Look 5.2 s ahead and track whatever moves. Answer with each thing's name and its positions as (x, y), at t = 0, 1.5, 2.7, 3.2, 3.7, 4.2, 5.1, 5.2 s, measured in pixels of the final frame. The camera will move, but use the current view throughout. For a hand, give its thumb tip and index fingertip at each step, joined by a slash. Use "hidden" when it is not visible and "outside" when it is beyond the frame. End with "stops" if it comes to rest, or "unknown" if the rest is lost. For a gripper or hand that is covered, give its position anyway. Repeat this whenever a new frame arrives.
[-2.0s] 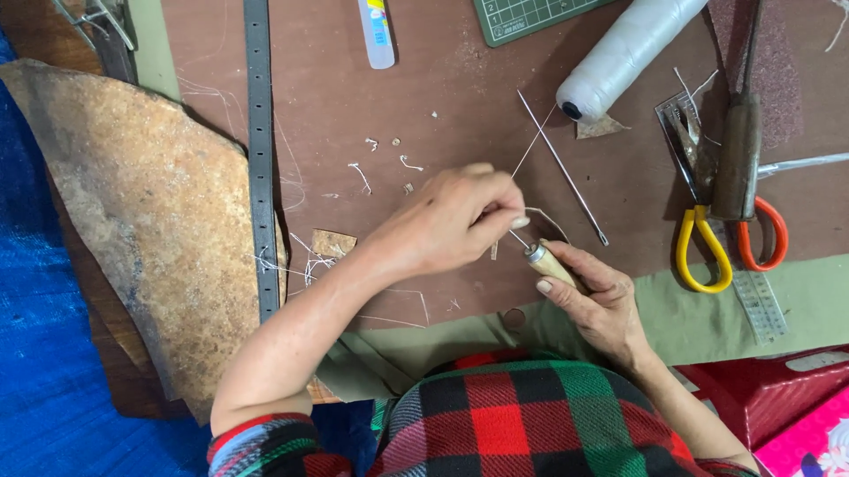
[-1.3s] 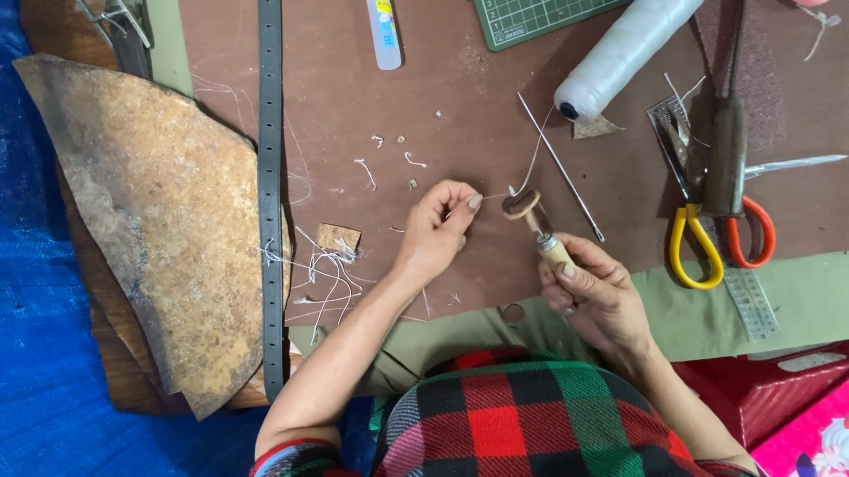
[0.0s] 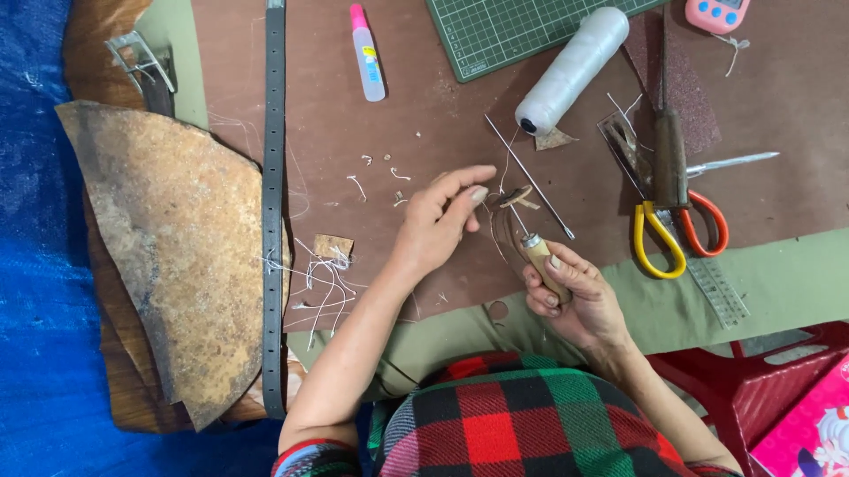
wooden-handled stitching awl: (537, 252) (516, 254) (509, 254) (505, 255) (505, 255) (511, 250) (518, 247) (521, 247)
brown leather strap with folded end: (511, 197) (474, 223) (466, 223) (461, 223) (461, 222) (469, 216) (489, 196) (493, 193)
white thread from the spool: (500, 188) (455, 207) (456, 212) (459, 208) (468, 200) (466, 203) (457, 196) (457, 198)
left hand: (472, 191)/(483, 171) (450, 214)/(451, 208) (447, 221)/(450, 218) (452, 209)/(456, 207) (460, 204)/(461, 204) (456, 215)/(464, 211) (475, 210)/(482, 218) (476, 207)/(486, 218)
right hand: (550, 261)/(536, 239) (526, 267)/(519, 240) (510, 271)/(518, 238) (504, 275)/(513, 241) (500, 277)/(509, 244) (509, 268)/(516, 239) (537, 251)/(519, 235) (540, 250)/(519, 235)

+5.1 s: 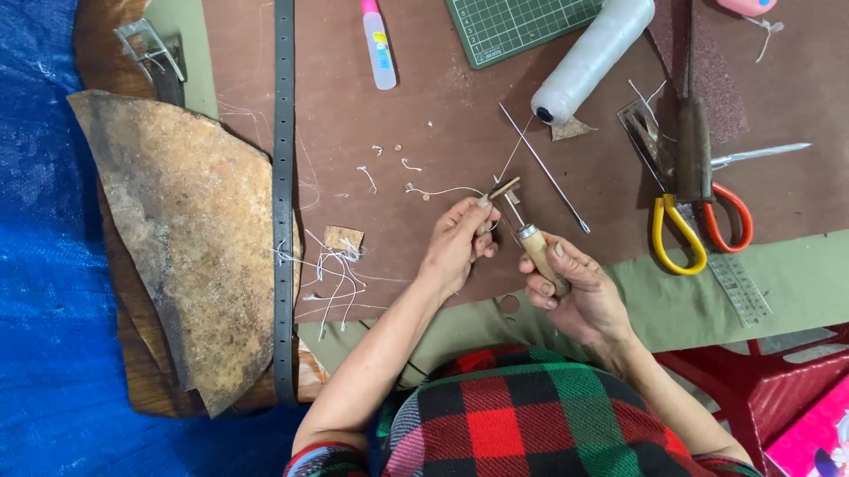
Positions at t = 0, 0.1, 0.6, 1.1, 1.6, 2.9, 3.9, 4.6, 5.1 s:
wooden-handled stitching awl: (533, 242) (536, 243) (537, 242) (555, 229) (552, 232) (537, 236) (523, 234) (529, 244) (530, 241)
brown leather strap with folded end: (504, 189) (508, 187) (516, 180) (542, 164) (535, 171) (512, 179) stops
white thread from the spool: (471, 189) (470, 191) (469, 194) (493, 179) (510, 186) (503, 177) (498, 168) (504, 174) (495, 177)
left hand: (488, 204)/(496, 212) (490, 201)/(500, 213) (486, 199)/(492, 197) (427, 202)/(431, 208) (489, 169)/(497, 181) (503, 198)/(499, 184) (492, 195)/(491, 186) (496, 202)/(497, 189) (498, 199)/(493, 194)
right hand: (553, 246)/(534, 230) (556, 246)/(534, 230) (559, 246)/(529, 232) (575, 234)/(543, 226) (574, 236)/(547, 234) (558, 241)/(535, 239) (516, 257)/(523, 227) (531, 265)/(516, 260) (538, 261)/(517, 259)

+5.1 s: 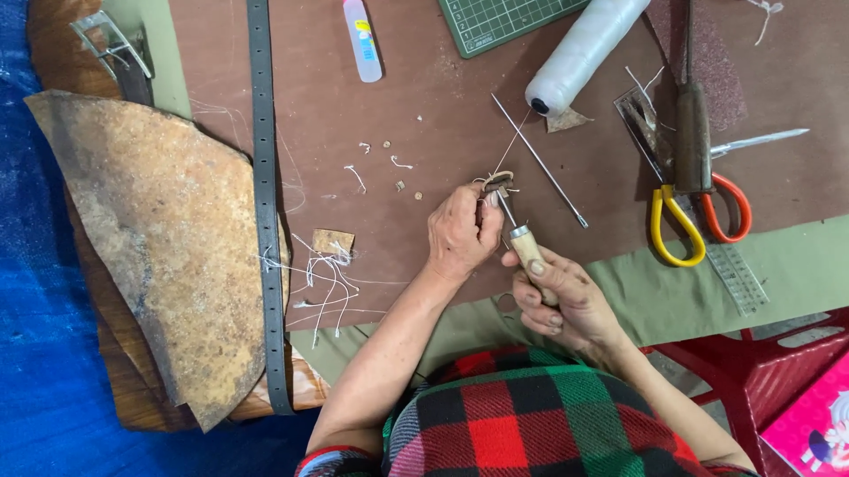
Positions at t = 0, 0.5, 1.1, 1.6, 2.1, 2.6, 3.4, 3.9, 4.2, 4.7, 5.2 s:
wooden-handled stitching awl: (524, 244) (524, 247) (534, 254) (523, 253) (529, 245) (525, 251) (574, 235) (578, 239) (575, 240) (569, 244) (551, 246)
brown leather strap with folded end: (497, 182) (503, 184) (509, 196) (497, 193) (497, 191) (498, 191) (545, 167) (548, 172) (546, 173) (539, 179) (522, 178)
white thread from the spool: (486, 178) (485, 181) (479, 170) (483, 146) (488, 161) (483, 170) (516, 174) (505, 178) (472, 185) (482, 170) (482, 170)
left hand: (490, 200)/(484, 195) (490, 203)/(487, 198) (494, 206)/(497, 193) (487, 201)/(488, 188) (490, 203)/(487, 199) (488, 206)/(485, 202) (499, 193)/(501, 194) (450, 208)/(452, 202) (385, 208)/(383, 194) (544, 209)/(518, 154) (532, 184)/(525, 172)
right hand: (532, 265)/(511, 263) (517, 274)/(513, 267) (536, 276)/(521, 273) (551, 249)/(506, 284) (542, 252)/(518, 264) (515, 270)/(520, 266) (591, 229)/(548, 235) (593, 233)/(552, 239) (590, 235)/(550, 241) (586, 239)/(546, 247) (560, 242)/(527, 247)

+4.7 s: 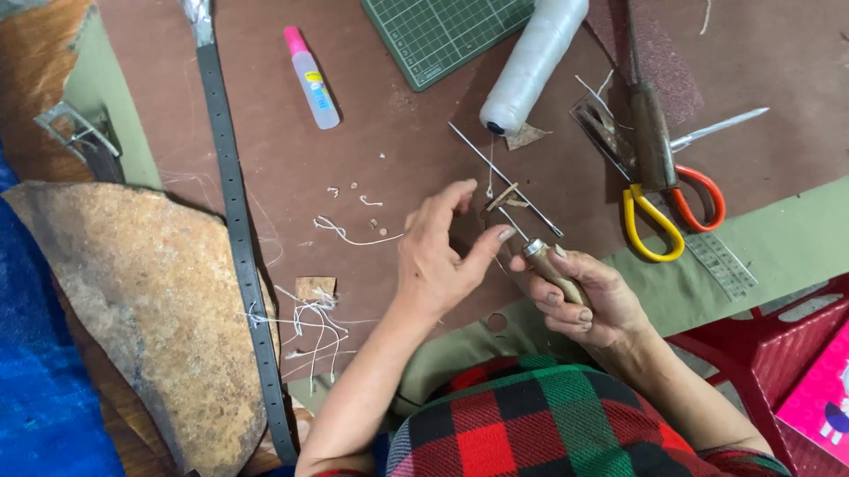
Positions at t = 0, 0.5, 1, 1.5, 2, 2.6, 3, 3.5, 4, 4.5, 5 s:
wooden-handled stitching awl: (540, 258) (523, 262) (512, 263) (513, 264) (514, 270) (520, 271) (515, 274) (513, 271) (520, 276) (519, 269) (510, 266)
brown leather strap with folded end: (501, 199) (481, 204) (477, 203) (473, 205) (483, 209) stops
left hand: (506, 232)/(471, 182) (492, 207)/(483, 198) (482, 205)/(477, 201) (482, 207)/(476, 203) (488, 213)/(482, 206) stops
right hand: (556, 251)/(518, 264) (531, 258)/(501, 266) (523, 271)/(497, 276) (519, 275)/(494, 275) (520, 254)/(486, 264) (524, 261)/(501, 273) (518, 266)/(495, 274) (494, 282)/(506, 257) (532, 251)/(492, 269) (506, 277)/(521, 254) (508, 265)/(497, 255)

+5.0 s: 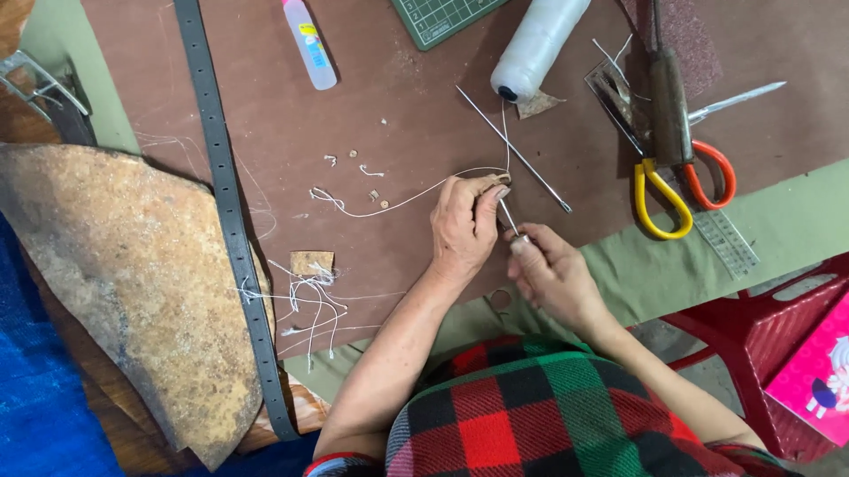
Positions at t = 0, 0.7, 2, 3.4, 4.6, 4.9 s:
wooden-handled stitching awl: (519, 244) (518, 249) (525, 257) (534, 263) (543, 269) (562, 230)
brown leather strap with folded end: (495, 182) (490, 181) (495, 187) (499, 186) (465, 173) (472, 181)
white thread from the spool: (427, 189) (427, 189) (427, 189) (427, 189) (411, 211) (416, 209)
left hand: (504, 187)/(494, 185) (496, 185)/(486, 188) (501, 191)/(493, 187) (506, 191)/(496, 190) (463, 175)/(463, 182) (471, 180)/(467, 188)
right hand: (517, 243)/(506, 233) (502, 260)/(510, 225) (530, 255)/(508, 242) (545, 246)/(518, 234) (542, 279)/(529, 256) (531, 244)/(545, 216)

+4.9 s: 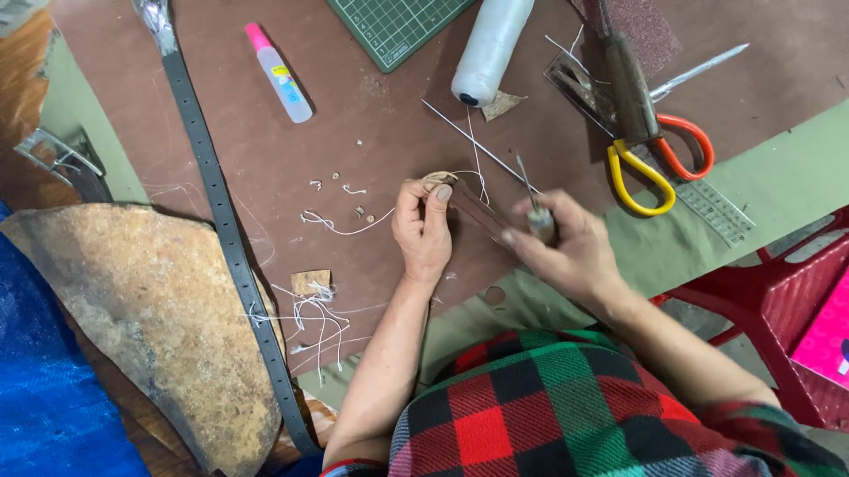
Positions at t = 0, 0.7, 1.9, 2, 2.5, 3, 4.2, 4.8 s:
wooden-handled stitching awl: (539, 217) (486, 165) (500, 151) (499, 152) (495, 156) (495, 154) (499, 163) (496, 163)
brown leather strap with folded end: (444, 183) (450, 182) (460, 173) (460, 173) (458, 172) (458, 173) (465, 180) (465, 181)
white thread from the spool: (387, 215) (388, 209) (383, 217) (384, 215) (388, 211) (383, 218) (404, 198) (405, 198)
left hand: (443, 182)/(441, 190) (452, 184)/(448, 192) (456, 192)/(448, 181) (456, 189)/(449, 180) (456, 187)/(457, 175) (461, 194)/(455, 174) (461, 196)/(453, 188) (465, 201)/(457, 182)
right hand: (511, 235)/(520, 206) (468, 187)/(463, 161) (482, 175)/(481, 151) (481, 178)/(481, 156) (480, 180)/(474, 158) (480, 179)/(475, 156) (483, 185)/(480, 160) (485, 188)/(478, 160)

